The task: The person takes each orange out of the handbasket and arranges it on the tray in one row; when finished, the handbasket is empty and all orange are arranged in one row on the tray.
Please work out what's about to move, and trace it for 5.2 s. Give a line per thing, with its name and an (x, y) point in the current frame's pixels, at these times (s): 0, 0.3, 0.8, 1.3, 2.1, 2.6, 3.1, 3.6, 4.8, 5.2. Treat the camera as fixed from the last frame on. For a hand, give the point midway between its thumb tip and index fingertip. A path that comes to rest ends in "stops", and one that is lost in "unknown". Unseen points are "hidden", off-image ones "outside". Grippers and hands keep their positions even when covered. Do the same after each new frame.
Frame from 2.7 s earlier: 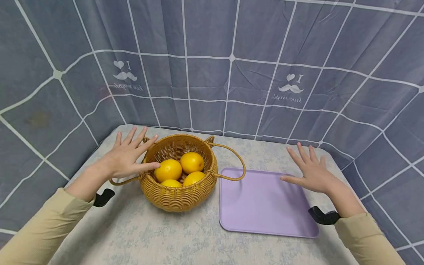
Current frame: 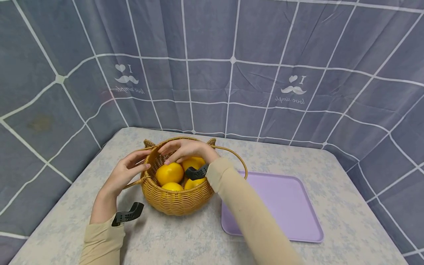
right hand: (159, 158) (160, 163) (161, 170) (162, 173) (162, 175) (161, 176) (161, 176) (159, 177) (161, 173) (166, 164)

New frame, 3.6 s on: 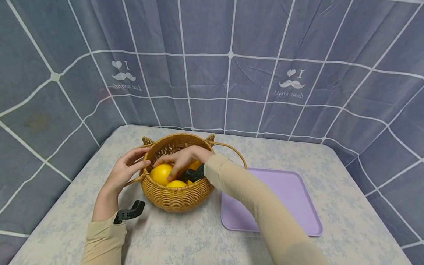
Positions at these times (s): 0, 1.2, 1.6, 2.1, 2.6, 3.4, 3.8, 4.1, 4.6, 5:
orange: (163, 175) (164, 173) (168, 166) (180, 144) (215, 134) (263, 156) (264, 169) (261, 177) (250, 184) (243, 184)
right hand: (158, 174) (160, 170) (164, 161) (182, 140) (218, 131) (262, 154) (264, 165) (257, 173) (246, 183) (239, 184)

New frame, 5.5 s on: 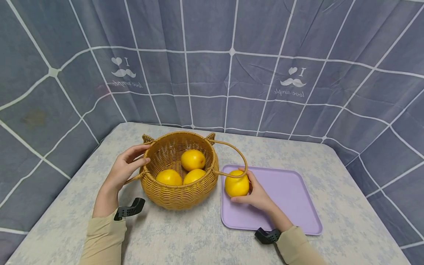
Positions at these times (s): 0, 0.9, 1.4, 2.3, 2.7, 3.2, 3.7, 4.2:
right hand: (234, 183) (231, 185) (231, 184) (232, 184) (233, 184) (233, 183) (235, 183) (246, 186)

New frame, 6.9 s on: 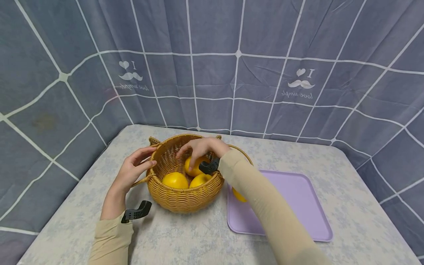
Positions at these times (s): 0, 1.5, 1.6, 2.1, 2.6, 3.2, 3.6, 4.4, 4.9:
orange: (196, 165) (195, 168) (195, 168) (187, 170) (187, 169) (187, 168) (183, 157) (230, 135) (261, 152)
right hand: (180, 165) (185, 167) (185, 167) (182, 169) (180, 167) (180, 167) (179, 154) (228, 132) (259, 152)

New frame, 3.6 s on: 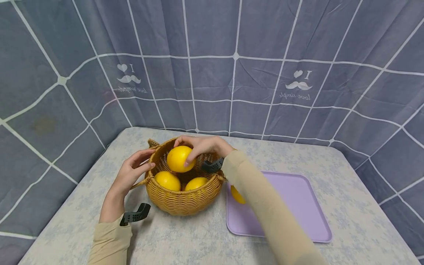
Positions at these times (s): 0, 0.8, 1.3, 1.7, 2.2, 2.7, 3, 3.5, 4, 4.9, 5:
orange: (181, 159) (227, 138) (258, 154) (271, 171) (274, 183) (272, 187) (270, 189) stops
right hand: (177, 156) (226, 133) (257, 153) (270, 167) (271, 179) (269, 183) (266, 184) stops

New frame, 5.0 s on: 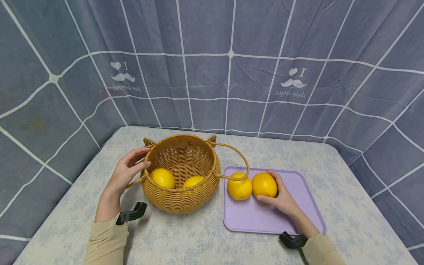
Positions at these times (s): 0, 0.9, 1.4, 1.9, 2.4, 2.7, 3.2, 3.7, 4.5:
right hand: (261, 183) (259, 153) (224, 137) (190, 130) (166, 139) (159, 149) (158, 160) (158, 169) (159, 174)

